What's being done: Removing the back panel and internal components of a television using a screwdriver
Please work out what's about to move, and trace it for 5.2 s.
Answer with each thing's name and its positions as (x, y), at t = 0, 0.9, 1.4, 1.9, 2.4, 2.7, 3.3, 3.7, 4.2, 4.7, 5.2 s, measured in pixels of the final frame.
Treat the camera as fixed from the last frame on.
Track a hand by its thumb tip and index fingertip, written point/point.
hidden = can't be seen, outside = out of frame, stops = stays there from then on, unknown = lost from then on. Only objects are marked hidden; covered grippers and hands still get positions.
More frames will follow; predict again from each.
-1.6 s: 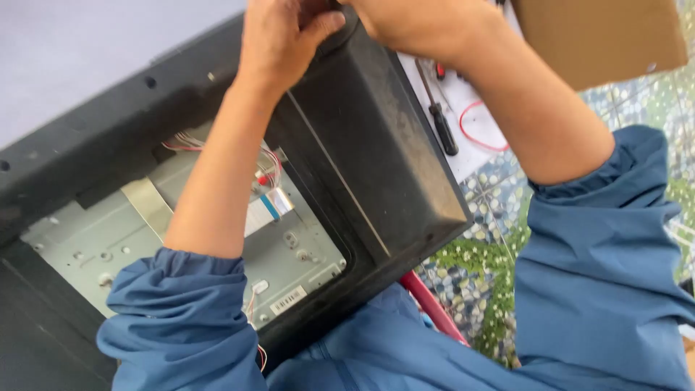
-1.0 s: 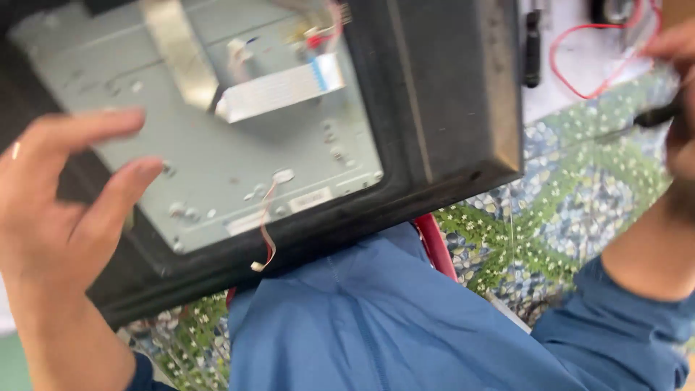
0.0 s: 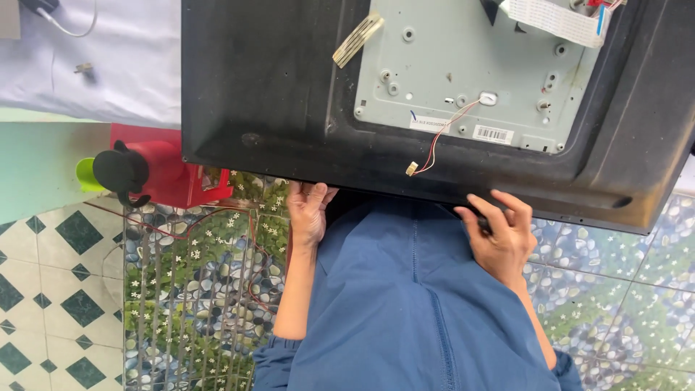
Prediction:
black flat-screen television: (456, 60) (434, 64) (423, 66) (402, 69) (447, 41) (456, 43) (441, 74) (431, 92) (429, 99) (426, 107) (420, 109)
black-handled screwdriver: (481, 224) (402, 186) (357, 165) (347, 168) (424, 189) (467, 201) (576, 230) (528, 228) (478, 227) (445, 220) (451, 218)
left hand: (323, 181)/(309, 165) (206, 160)/(203, 151) (206, 160)/(204, 150) (163, 174)/(189, 149) (128, 120)/(155, 117) (194, 147)/(219, 134) (410, 195)/(406, 173) (409, 193)/(404, 182) (403, 193)/(400, 172) (402, 188)/(396, 160) (399, 186)/(396, 162)
right hand: (462, 206)/(471, 199) (357, 190)/(355, 165) (306, 175)/(271, 141) (298, 180)/(261, 148) (343, 212)/(343, 194) (560, 191)/(531, 203) (626, 207)/(572, 230) (471, 244)/(469, 248) (487, 248)/(485, 232) (437, 228)/(441, 225) (449, 218)/(446, 209)

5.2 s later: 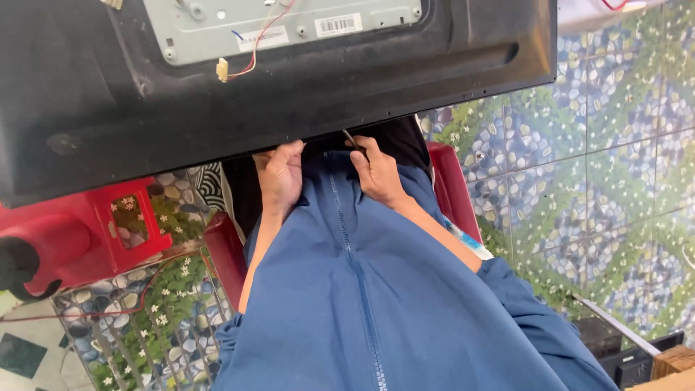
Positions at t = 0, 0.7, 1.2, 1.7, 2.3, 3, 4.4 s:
black flat-screen television: (277, 49) (270, 30) outside outside outside outside outside
black-handled screwdriver: (357, 148) (351, 148) (366, 148) (517, 135) (606, 77) (558, 88) (507, 29)
left hand: (302, 144)/(284, 120) (299, 144)/(282, 120) (297, 144)/(284, 123) (303, 145)/(281, 109) (373, 131)/(372, 134) (422, 121)/(412, 105) (401, 121)/(385, 117)
right hand: (354, 148)/(351, 142) (354, 145)/(342, 157) (366, 153)/(356, 148) (509, 136)/(510, 122) (593, 77)/(585, 66) (549, 83)/(570, 65) (502, 45)/(514, 7)

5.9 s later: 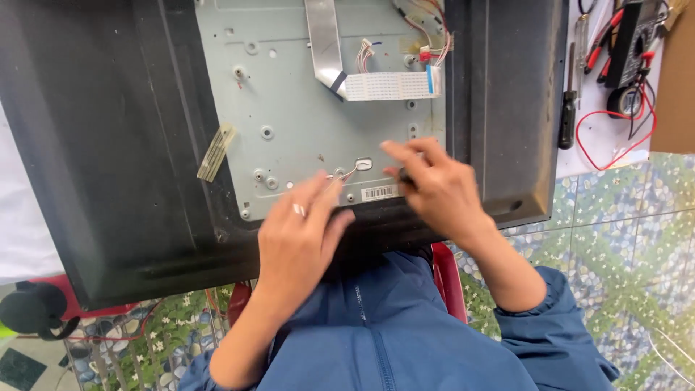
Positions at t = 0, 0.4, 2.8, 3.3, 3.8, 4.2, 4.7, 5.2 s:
black flat-screen television: (324, 119) (324, 119) hidden hidden (391, 9) (343, 136) (346, 120) (267, 132)
left hand: (351, 211)/(340, 183) (348, 181)/(339, 183) unknown
right hand: (391, 169)/(388, 148) (371, 176)/(356, 164) unknown

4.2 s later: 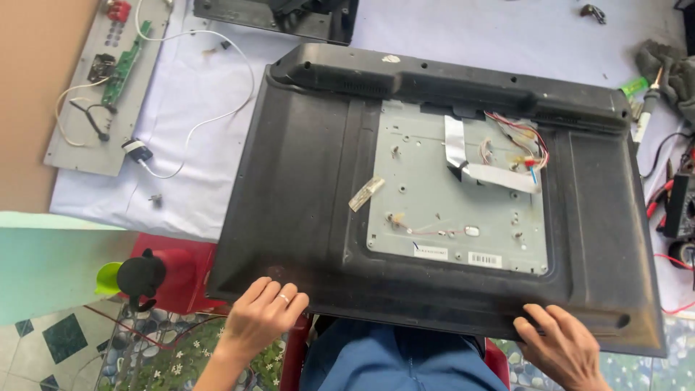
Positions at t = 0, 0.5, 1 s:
black flat-screen television: (445, 198) (438, 197) (408, 185)
left hand: (285, 283)/(284, 312) (292, 288)/(301, 302) (232, 229)/(228, 228)
right hand: (527, 324)/(521, 324) (511, 311)/(512, 311) (432, 185)/(436, 158)

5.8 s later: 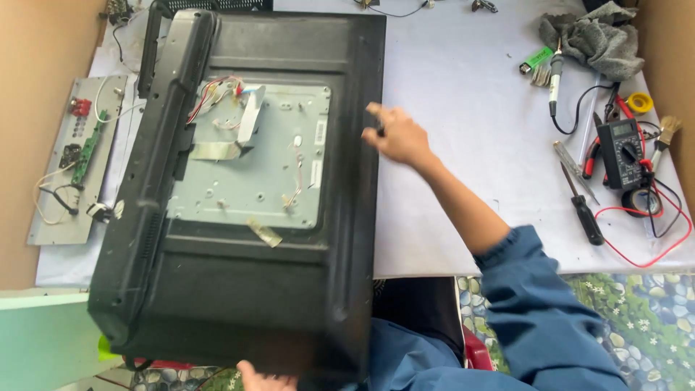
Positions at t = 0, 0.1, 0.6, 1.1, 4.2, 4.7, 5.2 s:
black flat-screen television: (248, 168) (253, 161) (313, 168) (309, 153) (333, 155) (321, 157) (313, 168)
black-handled screwdriver: (379, 128) (378, 194) (416, 288) (455, 383) hidden hidden (447, 166)
left hand: (250, 356)/(276, 346) (265, 354)/(293, 339) (406, 330)/(390, 319) (178, 136)/(154, 122) (180, 256)/(191, 249) (164, 261)/(185, 260) (191, 271)/(215, 264)
right hand: (362, 137)/(366, 113) (345, 202)/(344, 167) (363, 287)/(357, 240) (448, 331)/(450, 321) unknown

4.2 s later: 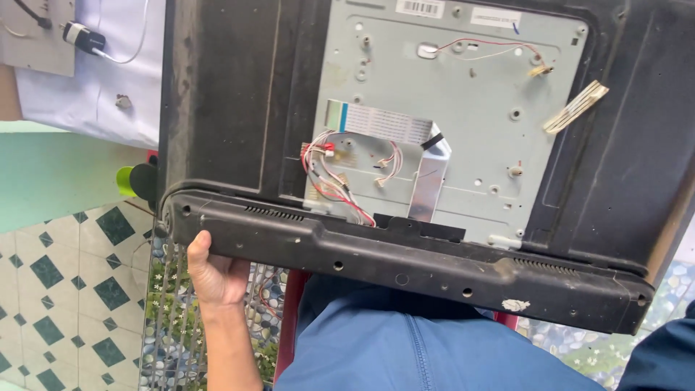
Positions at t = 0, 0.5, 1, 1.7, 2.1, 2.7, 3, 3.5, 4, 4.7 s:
black flat-screen television: (434, 119) (421, 130) (400, 138) (384, 159) (388, 159) (416, 159) (415, 159) (456, 161) (441, 159) (446, 160)
black-handled screwdriver: hidden hidden (635, 218) (557, 344) (516, 332) (584, 356) (547, 314) (510, 342) (571, 357) (499, 200)
left hand: (202, 228)/(215, 210) (183, 240)/(208, 231) (216, 238)/(243, 219) (278, 271)/(293, 249) (290, 274)/(295, 248) (307, 277)/(309, 247) (337, 285)/(334, 266) (445, 288)/(436, 219) (446, 300)/(420, 214) (437, 300)/(413, 215)

